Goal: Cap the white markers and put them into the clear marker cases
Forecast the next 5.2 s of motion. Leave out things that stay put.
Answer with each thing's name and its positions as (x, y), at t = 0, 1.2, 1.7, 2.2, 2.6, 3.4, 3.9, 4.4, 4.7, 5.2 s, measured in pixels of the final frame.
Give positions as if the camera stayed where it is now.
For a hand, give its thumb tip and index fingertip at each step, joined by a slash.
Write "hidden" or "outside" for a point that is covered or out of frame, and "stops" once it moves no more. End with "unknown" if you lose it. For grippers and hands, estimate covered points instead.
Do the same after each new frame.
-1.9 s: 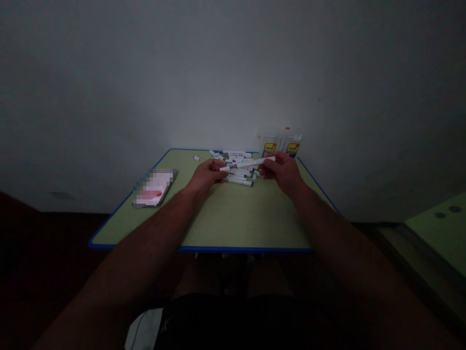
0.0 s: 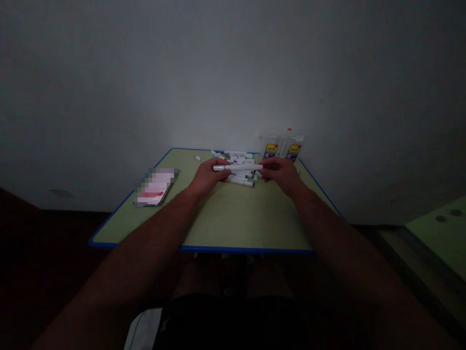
white marker with red ends: (242, 167) (244, 165) (235, 167) (224, 171) (232, 174) (243, 171) (247, 169) (260, 156) (298, 125) (315, 121)
white marker cap with red tip: (218, 168) (222, 162) (214, 155) (229, 150) (244, 161) (262, 163) (267, 161) (280, 148) (324, 119) (331, 113)
left hand: (232, 172)/(229, 166) (232, 168)/(226, 163) (230, 164)/(227, 164) (229, 164)/(225, 165) (238, 174)/(236, 172) (237, 180)/(236, 175) (234, 177)/(234, 172) (232, 177)/(236, 168) (234, 181)/(237, 173) (234, 181)/(236, 175)
right hand: (257, 172)/(259, 166) (256, 173)/(261, 168) (251, 181)/(255, 178) (252, 176)/(255, 177) (253, 173)/(254, 172) (262, 164)/(264, 162) (265, 162)/(269, 160) (280, 145)/(284, 144) (325, 118)/(330, 115) (335, 108)/(342, 103)

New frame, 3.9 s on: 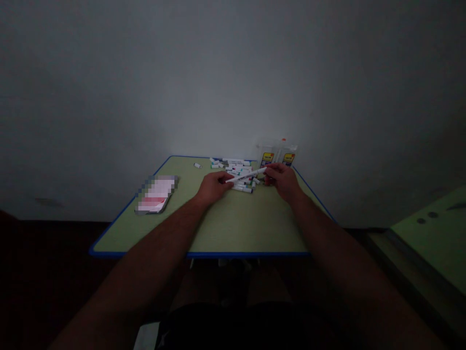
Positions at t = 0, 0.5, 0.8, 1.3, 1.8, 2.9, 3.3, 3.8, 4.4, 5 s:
white marker with red ends: (245, 176) (258, 164) (292, 137) (306, 133) hidden (283, 156) stops
white marker cap with red tip: (264, 169) (277, 157) (314, 132) (320, 126) hidden (288, 143) stops
left hand: (233, 184)/(234, 179) (232, 184)/(235, 175) (233, 187)/(236, 180) (233, 188)/(235, 182) (234, 188)/(235, 182) (235, 188)/(237, 182) (234, 188)/(237, 183) (233, 188)/(235, 182) (221, 179)/(225, 175) (219, 178)/(222, 175)
right hand: (263, 170)/(266, 168) (277, 155)/(280, 154) (315, 131)/(320, 128) (324, 123)/(329, 118) unknown

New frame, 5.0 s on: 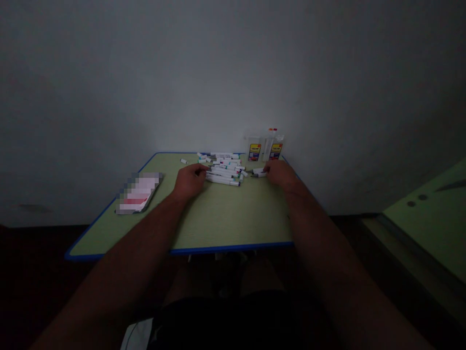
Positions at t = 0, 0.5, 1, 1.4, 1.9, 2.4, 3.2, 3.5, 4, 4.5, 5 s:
white marker with green ends: (261, 175) (262, 179) (260, 175) (259, 172) (264, 169) (265, 168) (261, 170) (251, 173) (239, 178) stops
white marker cap with green tip: hidden hidden hidden hidden hidden hidden (231, 162) (215, 164) (210, 168) stops
left hand: (204, 172)/(208, 170) (205, 173)/(209, 171) (206, 172)/(209, 170) (214, 176)/(218, 174) (238, 177)/(242, 176) (247, 181)/(245, 184) (234, 168)/(237, 163) (216, 170)/(220, 157) (213, 168)/(211, 163) stops
right hand: (269, 174)/(264, 172) (266, 180)/(263, 178) (255, 169)/(256, 169) (256, 166)/(253, 169) (259, 162)/(257, 164) (260, 161)/(257, 163) (256, 162)/(254, 164) (247, 165)/(246, 167) (238, 172)/(237, 170) (234, 174)/(233, 172) (234, 174)/(235, 173)

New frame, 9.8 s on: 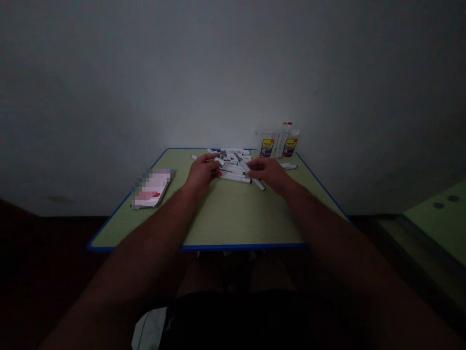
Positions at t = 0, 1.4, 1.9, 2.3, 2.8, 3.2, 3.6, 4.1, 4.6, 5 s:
white marker with green ends: (252, 175) (246, 174) (246, 174) (246, 173) (246, 172) (246, 172) (246, 172) (245, 173) (244, 169) (237, 162)
white marker cap with green tip: (219, 161) (222, 162) (220, 161) (221, 161) (225, 164) (229, 166) (230, 167) (228, 168) (220, 162) (213, 158)
left hand: (221, 164)/(220, 156) (223, 164)/(222, 157) (222, 163)/(220, 156) (223, 164)/(221, 157) (226, 167)/(225, 159) (228, 169)/(227, 161) (231, 170)/(229, 163) (233, 172)/(227, 165) (226, 165)/(220, 159) (219, 162)/(212, 155)

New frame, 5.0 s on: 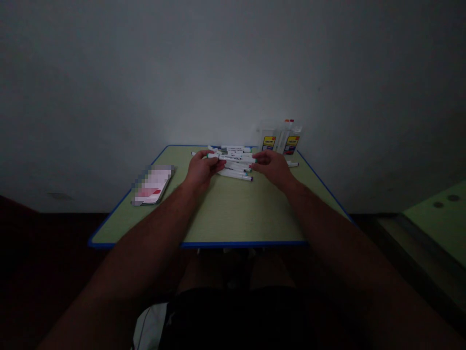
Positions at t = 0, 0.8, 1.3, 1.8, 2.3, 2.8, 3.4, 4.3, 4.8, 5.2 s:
white marker with green ends: (238, 159) (238, 159) (248, 163) (241, 158) (240, 158) (241, 156) (242, 156) (241, 159) (247, 161) (247, 163)
white marker cap with green tip: (213, 156) (213, 155) (226, 159) (217, 160) (217, 162) (218, 160) (218, 160) (219, 164) (223, 161) (225, 162)
left hand: (219, 160)/(213, 152) (219, 159)/(213, 152) (231, 164)/(227, 156) (223, 162)/(221, 157) (223, 164)/(222, 158) (223, 163)/(222, 157) (223, 162)/(223, 158) (225, 167)/(224, 161) (230, 163)/(225, 158) (233, 164)/(228, 159)
right hand: (250, 167)/(252, 159) (250, 166)/(253, 159) (256, 170)/(256, 165) (252, 163)/(255, 156) (249, 162)/(253, 155) (252, 157)/(256, 154) (253, 155)/(257, 152) (249, 161)/(256, 154) (254, 162)/(258, 159) (252, 167)/(255, 165)

